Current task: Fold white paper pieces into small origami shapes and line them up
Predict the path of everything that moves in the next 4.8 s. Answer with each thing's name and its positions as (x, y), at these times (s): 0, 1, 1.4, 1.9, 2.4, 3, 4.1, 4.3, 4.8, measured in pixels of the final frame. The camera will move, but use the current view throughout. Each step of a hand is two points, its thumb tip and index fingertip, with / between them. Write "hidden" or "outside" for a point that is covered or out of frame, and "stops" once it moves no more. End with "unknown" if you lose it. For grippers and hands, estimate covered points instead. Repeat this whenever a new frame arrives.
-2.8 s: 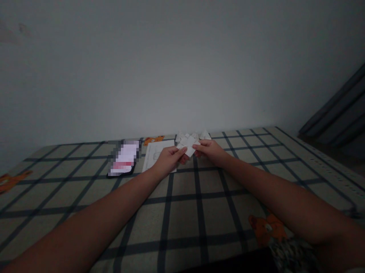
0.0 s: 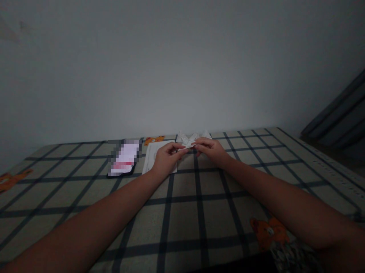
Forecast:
right hand: (196, 148)/(192, 146) (194, 148)/(193, 149) (193, 149)/(193, 146) (197, 143)/(193, 142) (197, 143)/(193, 144) (197, 142)/(193, 143) (194, 148)/(195, 153) stops

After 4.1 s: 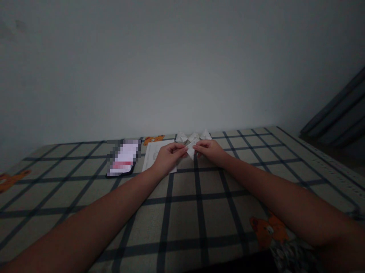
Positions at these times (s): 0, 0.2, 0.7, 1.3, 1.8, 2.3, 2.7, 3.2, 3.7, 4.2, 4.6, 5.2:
white folded origami paper: (191, 149) (191, 147) (190, 147) (188, 148) (185, 149) (183, 149) (184, 151) (185, 154) (185, 154) (188, 148) stops
left hand: (188, 149)/(186, 148) (187, 149)/(184, 148) (188, 151)/(186, 154) (188, 151)/(187, 154) (188, 151)/(187, 153) (187, 150)/(184, 154) (188, 151)/(184, 157) (186, 148)/(186, 153) (183, 146)/(184, 146) (187, 149)/(186, 154) (187, 148)/(187, 144) (188, 149)/(189, 143)
right hand: (194, 148)/(194, 152) (193, 148)/(193, 153) (193, 149)/(194, 155) (192, 152)/(194, 157) (191, 156)/(194, 162) (190, 158)/(193, 163) (190, 159)/(193, 163) (190, 159)/(196, 164) (190, 159)/(197, 164) (192, 152)/(196, 159) (193, 150)/(196, 152) (192, 151)/(192, 149)

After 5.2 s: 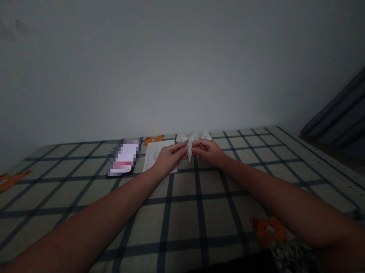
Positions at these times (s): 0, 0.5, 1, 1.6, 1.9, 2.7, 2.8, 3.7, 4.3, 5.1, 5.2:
left hand: (188, 149)/(189, 143) (190, 154)/(189, 142) (184, 151)/(188, 141) (191, 156)/(186, 137) (191, 154)/(187, 139) (192, 155)/(192, 159) (193, 155)/(192, 160) (189, 149)/(191, 151) (188, 148)/(188, 150) stops

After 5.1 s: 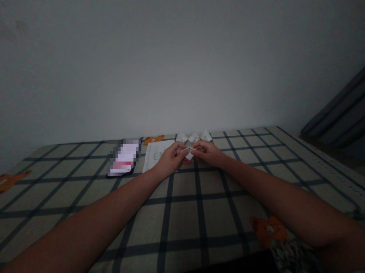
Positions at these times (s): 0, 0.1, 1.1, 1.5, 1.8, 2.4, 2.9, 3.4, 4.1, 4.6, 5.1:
white folded origami paper: (189, 153) (190, 153) (189, 150) (192, 155) (192, 155) (189, 153) (188, 155) (189, 156) (187, 144) (187, 141) (187, 145)
left hand: (190, 152)/(187, 150) (190, 152)/(188, 149) (193, 157)/(190, 155) (193, 156)/(192, 157) (193, 155)/(192, 158) (188, 149)/(188, 154) (186, 150)/(186, 155) (189, 152)/(189, 153) (178, 141)/(178, 140) (175, 140)/(173, 139) (190, 152)/(182, 137)
right hand: (191, 152)/(193, 153) (191, 152)/(194, 153) (192, 152)/(195, 150) (193, 151)/(196, 153) (193, 150)/(195, 153) (192, 149)/(194, 152) (191, 152)/(195, 156) (192, 152)/(196, 157) (197, 143)/(198, 143) (199, 140)/(202, 140) (197, 146)/(199, 146)

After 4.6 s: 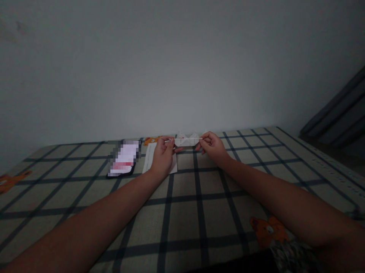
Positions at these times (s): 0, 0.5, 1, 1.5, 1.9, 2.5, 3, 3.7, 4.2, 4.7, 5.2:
white folded origami paper: (186, 141) (187, 146) (185, 147) (185, 147) (187, 149) (189, 150) (189, 153) (187, 156) (190, 154) (189, 156) (187, 157)
left hand: (175, 140)/(173, 139) (190, 152)/(182, 138) (189, 152)/(180, 147) (187, 150)/(183, 143) (188, 151)/(184, 143) (187, 150)/(188, 156) (188, 151)/(188, 164) (176, 145)/(187, 165) (188, 151)/(189, 166) (190, 155)/(186, 171) (182, 148)/(186, 169)
right hand: (198, 140)/(201, 140) (197, 146)/(199, 146) (197, 145)/(200, 145) (197, 144)/(200, 143) (192, 151)/(194, 150) (192, 151)/(194, 154) (190, 155)/(196, 163) (189, 159)/(190, 166) (192, 151)/(193, 165) (189, 157)/(190, 167) (193, 153)/(194, 167)

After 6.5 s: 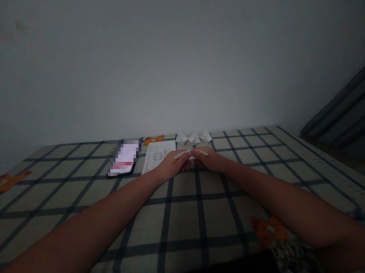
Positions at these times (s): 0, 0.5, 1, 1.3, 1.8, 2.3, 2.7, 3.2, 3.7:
white folded origami paper: (191, 155) (190, 152) (188, 146) (190, 149) (190, 155) (190, 156) (191, 155) (191, 153) (190, 151)
left hand: (190, 153)/(188, 167) (191, 153)/(188, 162) (188, 150)/(184, 144) (188, 150)/(188, 143) (188, 153)/(188, 147) (187, 153)/(189, 147) (189, 153)/(190, 146) (187, 152)/(187, 145) (185, 152)/(185, 145)
right hand: (192, 151)/(195, 162) (198, 145)/(195, 161) (192, 153)/(188, 147) (193, 152)/(189, 146) (192, 153)/(190, 151) (192, 153)/(192, 154) (193, 152)/(191, 151) (194, 153)/(190, 143) (193, 151)/(192, 142)

